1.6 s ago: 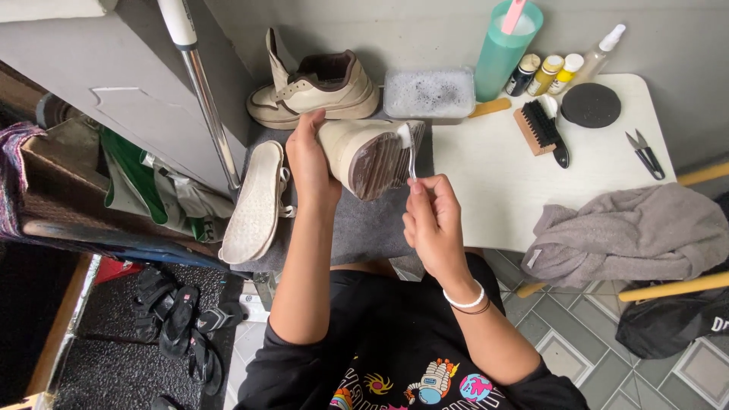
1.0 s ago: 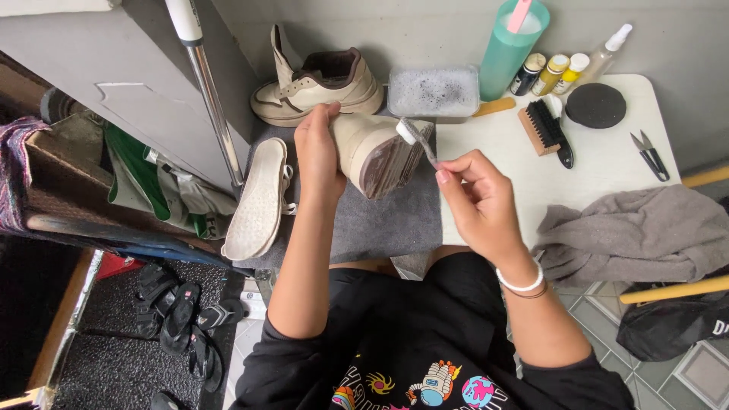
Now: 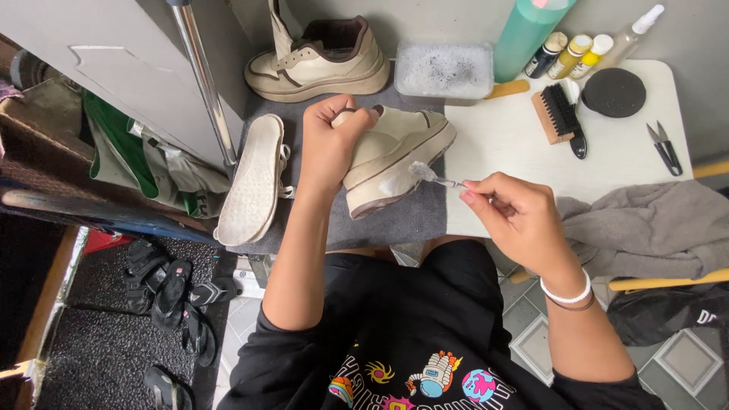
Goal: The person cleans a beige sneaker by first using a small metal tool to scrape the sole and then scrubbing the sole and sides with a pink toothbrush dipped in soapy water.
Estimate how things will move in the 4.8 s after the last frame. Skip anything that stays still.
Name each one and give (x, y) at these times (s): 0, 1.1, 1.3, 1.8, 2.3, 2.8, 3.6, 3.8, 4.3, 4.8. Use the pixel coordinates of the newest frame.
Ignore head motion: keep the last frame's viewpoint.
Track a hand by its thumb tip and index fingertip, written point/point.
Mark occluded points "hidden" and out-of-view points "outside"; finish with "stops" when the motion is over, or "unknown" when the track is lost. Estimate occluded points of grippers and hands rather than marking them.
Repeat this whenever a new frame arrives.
beige sneaker: (391, 156) (383, 173) (382, 175) (378, 174) (377, 174) (376, 175) (384, 173) (386, 172) (408, 175) (414, 180)
clear-handled toothbrush: (449, 183) (438, 188) (445, 178) (430, 197) (467, 147) (456, 158) (463, 159) (454, 163) (438, 213) (478, 213)
left hand: (371, 115)/(352, 135) (344, 153)/(323, 172) (342, 160)/(319, 179) (337, 165)/(316, 182) (335, 167)/(314, 182) (335, 166)/(316, 180) (342, 154)/(323, 170) (348, 151)/(332, 169) (375, 146)/(363, 165) (387, 140)/(375, 163)
right hand: (469, 191)/(468, 199) (449, 200)/(450, 213) (456, 191)/(459, 203) (444, 206)/(446, 213) (479, 158)/(480, 164) (467, 168)/(468, 174) (470, 176)/(470, 187) (467, 177)/(466, 191) (452, 228)/(454, 250) (497, 232)/(490, 245)

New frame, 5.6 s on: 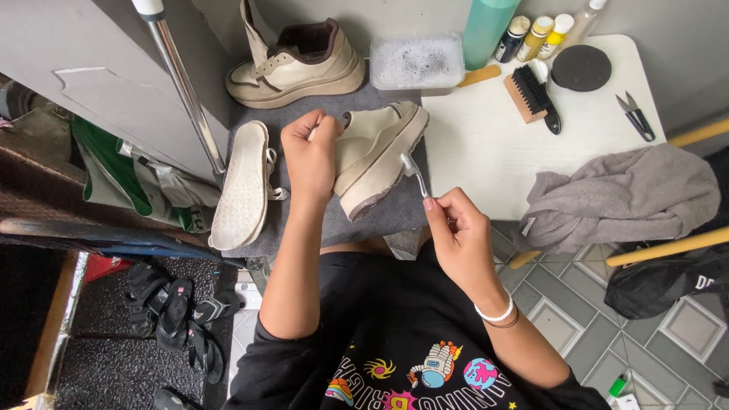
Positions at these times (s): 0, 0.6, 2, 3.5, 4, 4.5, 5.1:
beige sneaker: (378, 155) (383, 151) (344, 153) (345, 147) (345, 111) (366, 113) (372, 106)
clear-handled toothbrush: (420, 182) (400, 218) (454, 94) (457, 59) (466, 47) (441, 85) (439, 99)
left hand: (333, 124)/(325, 145) (343, 114)/(336, 137) (289, 162)/(306, 158) (289, 151)/(306, 146) (301, 112)/(315, 98) (344, 94)/(349, 93) (352, 84)/(354, 83)
right hand: (431, 201)/(430, 221) (409, 235)/(420, 236) (465, 109)/(464, 113) (468, 65)/(468, 78) (476, 57)/(474, 60) (463, 80)/(463, 85) (467, 95)/(489, 103)

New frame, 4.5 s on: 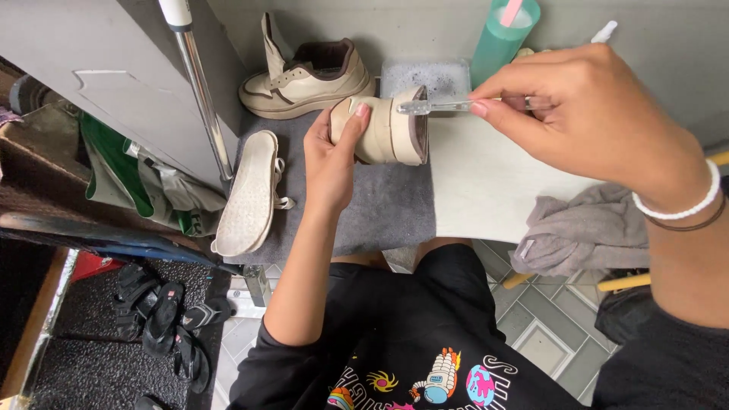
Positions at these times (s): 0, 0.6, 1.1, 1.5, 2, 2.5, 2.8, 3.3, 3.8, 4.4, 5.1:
beige sneaker: (382, 129) (387, 122) (389, 119) (387, 116) (378, 114) (377, 113) (377, 116) (375, 117) (375, 116) (380, 120) (402, 136)
clear-handled toothbrush: (458, 107) (454, 120) (446, 148) (442, 156) (435, 154) (438, 154) (439, 160) (435, 165) (433, 162) (442, 152) (477, 125)
left hand: (362, 109)/(366, 109) (370, 100)/(371, 99) (372, 97)/(371, 98) (367, 95)/(367, 100) (357, 92)/(362, 97) (361, 85)/(360, 90) (360, 89)/(358, 93) (357, 91)/(356, 94) (356, 90)/(355, 93) (364, 95)/(362, 99) (388, 115)/(383, 111)
right hand: (479, 104)/(478, 108) (481, 118)/(501, 127) (469, 148)/(497, 157) (459, 157)/(484, 165) (455, 149)/(465, 157) (460, 152)/(464, 156) (465, 160)/(465, 162) (456, 163)/(457, 169) (452, 160)/(458, 169) (468, 151)/(467, 152) (502, 132)/(512, 139)

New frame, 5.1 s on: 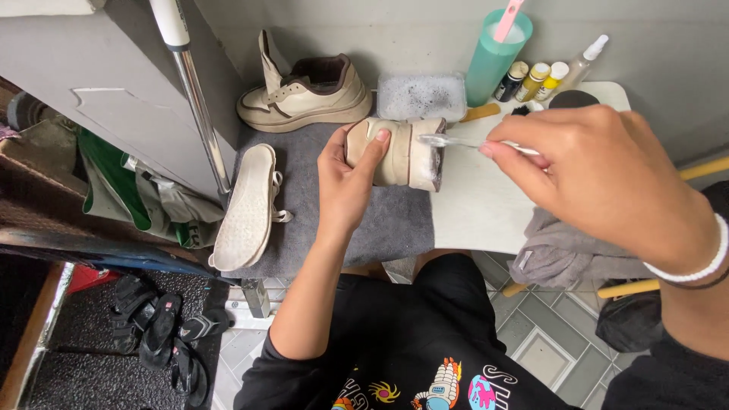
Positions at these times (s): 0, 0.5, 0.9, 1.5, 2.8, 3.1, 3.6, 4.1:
beige sneaker: (398, 153) (415, 157) (417, 161) (413, 167) (393, 199) stops
clear-handled toothbrush: (472, 143) (479, 169) (483, 166) (480, 140) (445, 226) (442, 201) (441, 236) (447, 229)
left hand: (383, 133)/(378, 128) (400, 140)/(392, 132) (403, 142)/(395, 134) (401, 150)/(391, 141) (378, 215)/(366, 214) (374, 216)/(363, 215) stops
right hand: (497, 150)/(506, 157) (495, 169)/(505, 180) (501, 151)/(503, 158) (501, 139)/(518, 163) (460, 228)/(459, 236) (456, 202)/(461, 209) (457, 239)/(458, 246) (462, 233)/(458, 238)

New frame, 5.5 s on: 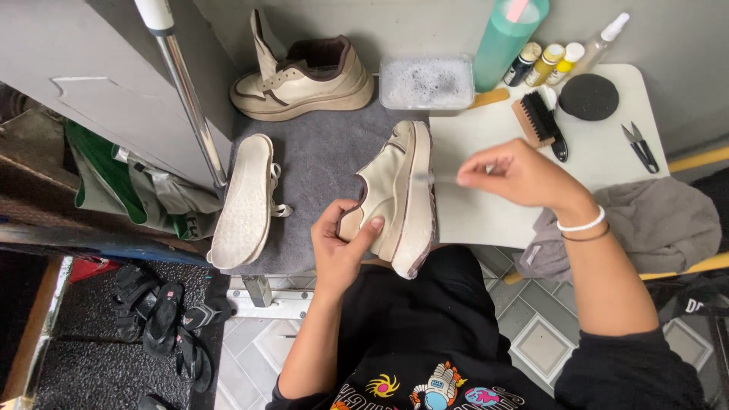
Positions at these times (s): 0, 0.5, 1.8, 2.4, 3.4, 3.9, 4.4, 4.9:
clear-handled toothbrush: (449, 178) (452, 191) (463, 114) (450, 152) (471, 89) (452, 152) (447, 165) (447, 183)
left hand: (378, 219)/(365, 215) (380, 221)/(367, 220) (374, 222)/(363, 220) (374, 223)/(362, 223) (366, 222)/(356, 222) stops
right hand: (462, 181)/(454, 183) (465, 190)/(466, 197) (485, 121)/(482, 125) (466, 154)/(467, 162) (484, 96)/(486, 100) (464, 168)/(465, 174) (462, 165)/(465, 173) (458, 182)/(465, 190)

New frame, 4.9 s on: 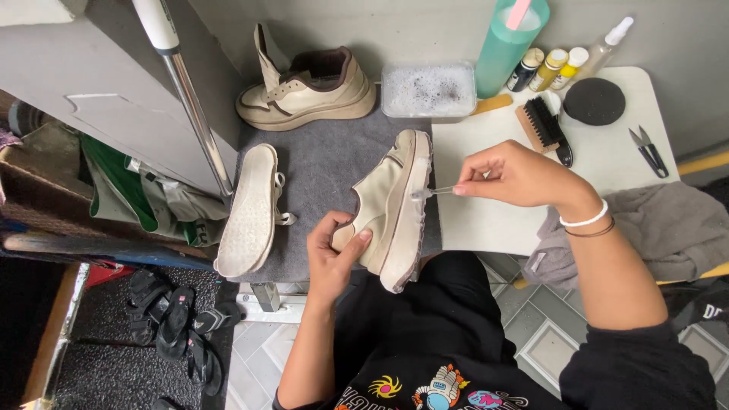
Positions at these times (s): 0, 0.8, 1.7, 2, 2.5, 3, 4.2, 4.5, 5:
clear-handled toothbrush: (445, 190) (447, 182) (454, 146) (447, 168) (439, 214) (437, 211) (442, 166) (454, 138) (414, 219)
left hand: (366, 229)/(358, 229) (367, 231)/(357, 229) (368, 230)/(358, 229) (367, 229)/(358, 228) (368, 223)/(357, 225) (362, 210)/(352, 220) (349, 212)/(341, 234) (343, 213)/(335, 237) (343, 204)/(335, 229)
right hand: (457, 189)/(463, 197) (458, 177)/(463, 186) (468, 148)/(473, 154) (464, 173)/(465, 177) (456, 217)/(458, 228) (453, 213)/(453, 222) (458, 171)/(456, 175) (468, 144)/(467, 151) (433, 226)/(433, 238)

